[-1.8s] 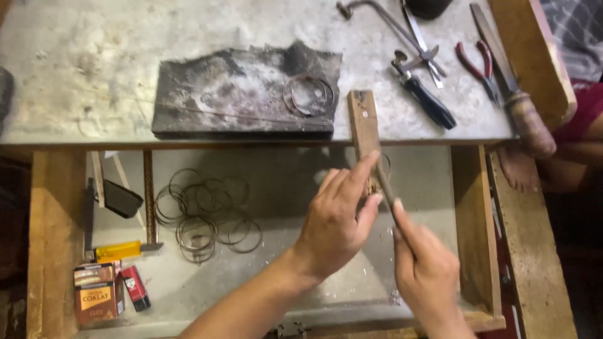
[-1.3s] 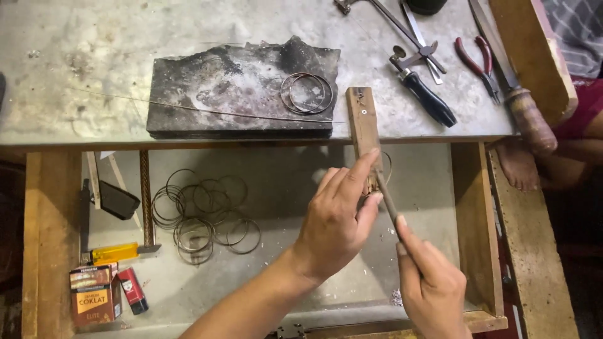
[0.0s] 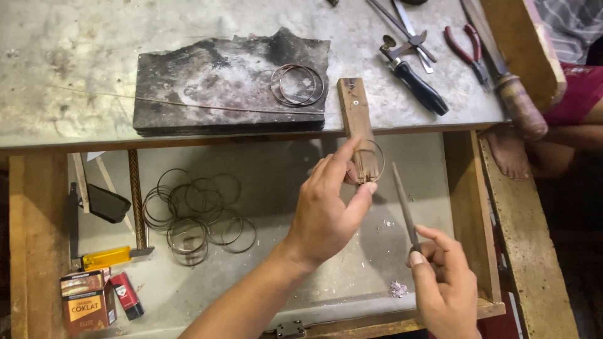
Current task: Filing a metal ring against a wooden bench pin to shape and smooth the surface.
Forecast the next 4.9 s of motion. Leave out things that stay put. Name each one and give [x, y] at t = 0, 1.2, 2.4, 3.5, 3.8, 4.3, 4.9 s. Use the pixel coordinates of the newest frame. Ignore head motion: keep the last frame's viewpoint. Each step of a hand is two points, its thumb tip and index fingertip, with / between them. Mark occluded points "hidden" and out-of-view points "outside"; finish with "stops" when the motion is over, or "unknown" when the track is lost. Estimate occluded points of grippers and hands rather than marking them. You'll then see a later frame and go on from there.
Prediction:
thin metal ring: [369, 161] [389, 164] [388, 164] [383, 161] stops
slim pointed metal file: [408, 217] [404, 215] [395, 225] [393, 215] [396, 217] [392, 205] [389, 206]
left hand: [370, 186]/[361, 138] [370, 180]/[391, 160] [365, 184]/[381, 167] [371, 182]/[372, 149] [370, 182]/[372, 147] stops
right hand: [417, 259]/[419, 229] [413, 254]/[417, 229] [399, 262]/[404, 236] [403, 250]/[403, 225] [407, 251]/[404, 227] [405, 243]/[403, 218] [402, 242]/[400, 217]

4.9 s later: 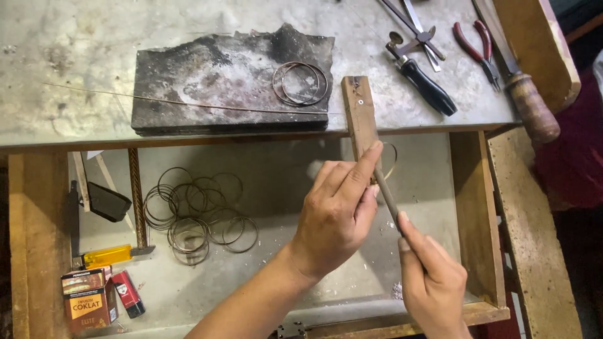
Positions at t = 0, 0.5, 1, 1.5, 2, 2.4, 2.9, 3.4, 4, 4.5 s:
thin metal ring: [384, 162] [381, 161] [382, 162] [389, 164] [391, 167] [389, 163] [377, 162] [405, 199] [398, 199] [377, 163]
slim pointed metal file: [392, 207] [390, 195] [390, 185] [391, 191] [386, 195] [387, 176] [401, 233] [480, 179] [472, 167] [412, 218]
left hand: [372, 183]/[376, 146] [374, 185]/[373, 144] [375, 185]/[375, 146] [376, 184]/[384, 149] [374, 183]/[387, 153] [374, 182]/[388, 154] [373, 188]/[366, 141] [401, 236]/[391, 167] [388, 230]/[387, 169] [376, 187]/[364, 150]
right hand: [405, 244]/[403, 219] [401, 232]/[399, 205] [401, 220]/[400, 194] [399, 226]/[398, 198] [398, 230]/[395, 203] [395, 212]/[396, 186] [409, 269]/[413, 243] [430, 232]/[416, 225] [426, 220]/[412, 222] [413, 261]/[423, 233]

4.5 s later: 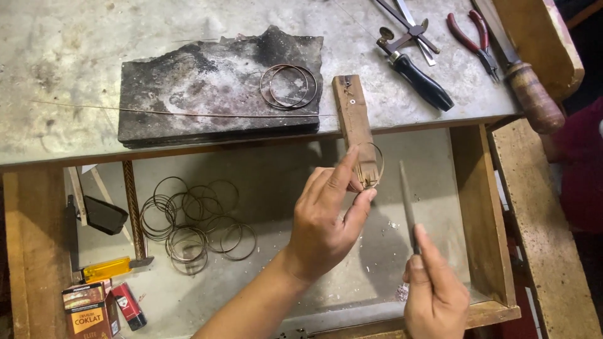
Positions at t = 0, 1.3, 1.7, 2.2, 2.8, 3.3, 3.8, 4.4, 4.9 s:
thin metal ring: [369, 165] [373, 164] [374, 163] [375, 162] [374, 163] [374, 162] [377, 164] [377, 163] [386, 173]
slim pointed metal file: [411, 218] [390, 202] [394, 216] [391, 200] [390, 201] [388, 194] [389, 202] [389, 186] [410, 206]
left hand: [370, 190]/[354, 152] [369, 187]/[363, 153] [370, 188]/[365, 152] [371, 186]/[367, 152] [371, 186]/[365, 152] [371, 185]/[366, 152] [370, 186]/[369, 153] [369, 186]/[373, 157] [367, 184]/[393, 176]
right hand: [414, 263]/[423, 234] [403, 243]/[401, 217] [405, 255]/[403, 229] [402, 243]/[402, 216] [404, 242]/[401, 215] [401, 232]/[398, 207] [401, 240]/[399, 214] [400, 226]/[398, 198] [419, 246]/[424, 218]

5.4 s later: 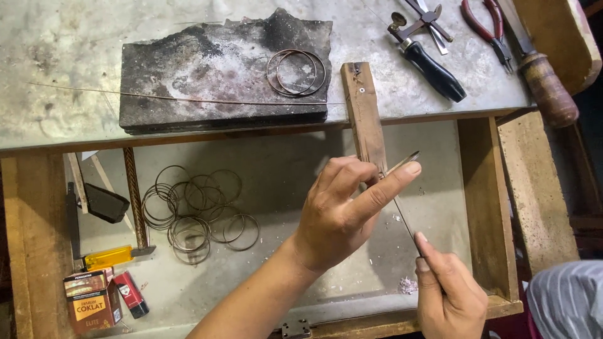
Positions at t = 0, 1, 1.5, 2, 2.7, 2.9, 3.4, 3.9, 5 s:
thin metal ring: [399, 166] [390, 157] [382, 156] [396, 180] [397, 184] [417, 207] [419, 226] [413, 233] [400, 178]
slim pointed metal file: [410, 231] [402, 194] [396, 190] [460, 154] [461, 135] [461, 133] [451, 142] [388, 153] [423, 199]
left hand: [377, 177]/[408, 170] [380, 177]/[389, 150] [382, 180]/[371, 141] [397, 219]/[375, 152] [395, 224]/[366, 161] [387, 234]/[386, 219] [394, 252]/[404, 250] [385, 231]/[438, 232] [397, 196]/[412, 159]
right hand: [420, 261]/[422, 238] [416, 226]/[412, 204] [406, 218]/[403, 197] [433, 214]/[417, 204] [425, 207]/[412, 206] [422, 210]/[404, 204] [419, 214]/[399, 209] [401, 215]/[396, 233] [445, 213]/[441, 206]

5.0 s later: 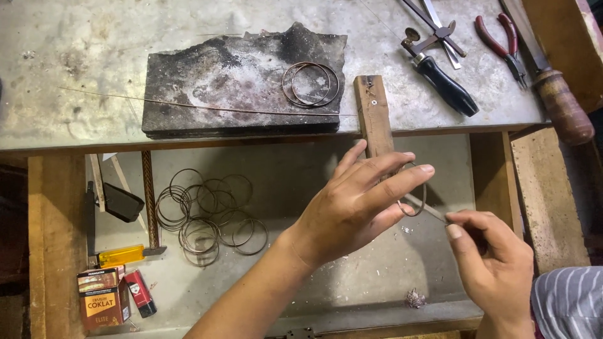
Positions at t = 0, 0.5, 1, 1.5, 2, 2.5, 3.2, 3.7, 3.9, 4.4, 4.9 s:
thin metal ring: [411, 190] [414, 189] [407, 185] [400, 179] [401, 179] [399, 180] [411, 179] [408, 179] [409, 180] [384, 207] [389, 215]
slim pointed metal file: [433, 212] [439, 197] [432, 196] [417, 188] [417, 188] [436, 176] [438, 174] [437, 170] [431, 176] [480, 171] [470, 176]
left hand: [407, 208]/[423, 172] [404, 205]/[430, 172] [399, 201]/[420, 167] [400, 193]/[411, 161] [398, 194]/[410, 160] [399, 190]/[408, 163] [395, 173]/[425, 161] [384, 170]/[423, 161] [393, 178]/[422, 159] [402, 226]/[382, 191] [414, 254]/[381, 194]
right hand: [455, 227]/[452, 220] [451, 203]/[454, 201] [443, 203]/[449, 194] [425, 193]/[430, 186] [424, 195]/[429, 183] [446, 179]/[452, 175] [432, 182]/[440, 180] [441, 179]/[446, 176] [429, 186]/[435, 178] [435, 207]/[421, 194] [420, 223]/[410, 225]

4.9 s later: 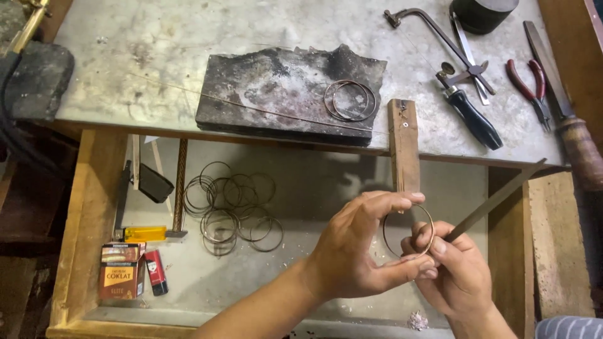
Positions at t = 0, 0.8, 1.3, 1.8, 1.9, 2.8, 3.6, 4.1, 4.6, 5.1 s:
thin metal ring: [408, 231] [379, 243] [347, 238] [367, 257] [368, 257] [378, 246] [384, 255] [361, 232] [358, 252] [379, 268]
slim pointed metal file: [488, 205] [416, 245] [371, 241] [382, 253] [381, 254] [386, 260] [392, 278] [385, 249] [431, 253] [423, 244]
left hand: [431, 268]/[408, 207] [399, 290]/[382, 212] [359, 274]/[363, 211] [377, 293]/[392, 239] [378, 293]/[392, 239] [382, 274]/[374, 266] [385, 286]/[386, 278] [363, 262]/[361, 246] [356, 235]/[361, 222] [373, 257]/[382, 254]
right hand: [435, 244]/[424, 245] [429, 252]/[396, 241] [386, 255]/[386, 273] [394, 263]/[377, 271] [393, 265]/[381, 282] [398, 272]/[378, 277] [400, 279]/[389, 288] [378, 262]/[375, 263] [400, 256]/[391, 238] [393, 252]/[387, 246]

